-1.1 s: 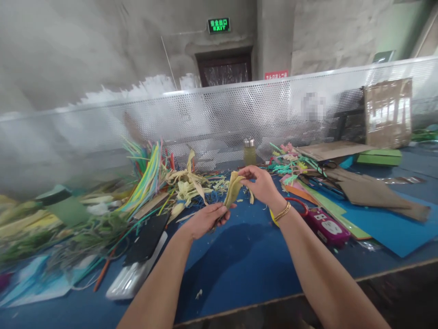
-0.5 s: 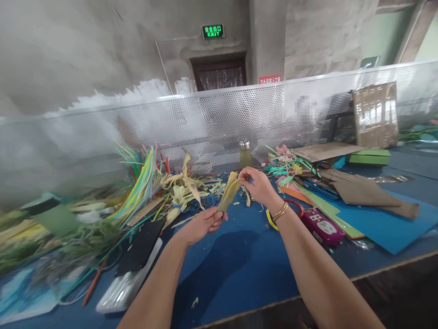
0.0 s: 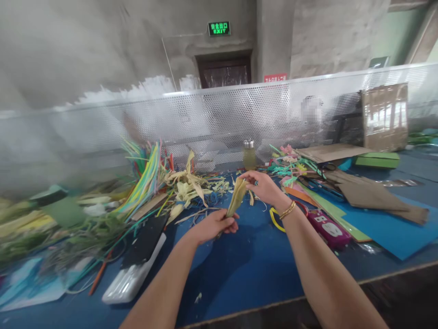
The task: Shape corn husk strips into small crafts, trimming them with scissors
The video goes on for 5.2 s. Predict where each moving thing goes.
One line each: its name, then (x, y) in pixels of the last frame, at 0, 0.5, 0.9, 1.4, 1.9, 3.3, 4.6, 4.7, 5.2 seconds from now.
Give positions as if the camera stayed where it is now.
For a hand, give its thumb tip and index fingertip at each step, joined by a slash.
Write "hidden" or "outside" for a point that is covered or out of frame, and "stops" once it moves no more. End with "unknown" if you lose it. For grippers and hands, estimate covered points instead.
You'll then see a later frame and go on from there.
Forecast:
pale yellow corn husk bundle: (235, 201) (220, 219) (221, 217) (222, 216) (219, 197) (220, 216) (220, 219) (219, 222) (213, 211)
left hand: (237, 219)/(237, 219) (234, 207)/(231, 211) (236, 210)/(234, 211) (236, 209)/(233, 214) (230, 208)/(226, 194) (221, 197)/(226, 198) (223, 197)/(229, 203) (225, 198)/(229, 205) (208, 192)/(210, 190)
right hand: (247, 186)/(239, 180) (231, 202)/(228, 194) (233, 201)/(232, 195) (234, 200)/(225, 196) (222, 202)/(223, 198) (227, 189)/(227, 190) (228, 196)/(228, 196) (227, 196)/(228, 197) (213, 204)/(220, 207)

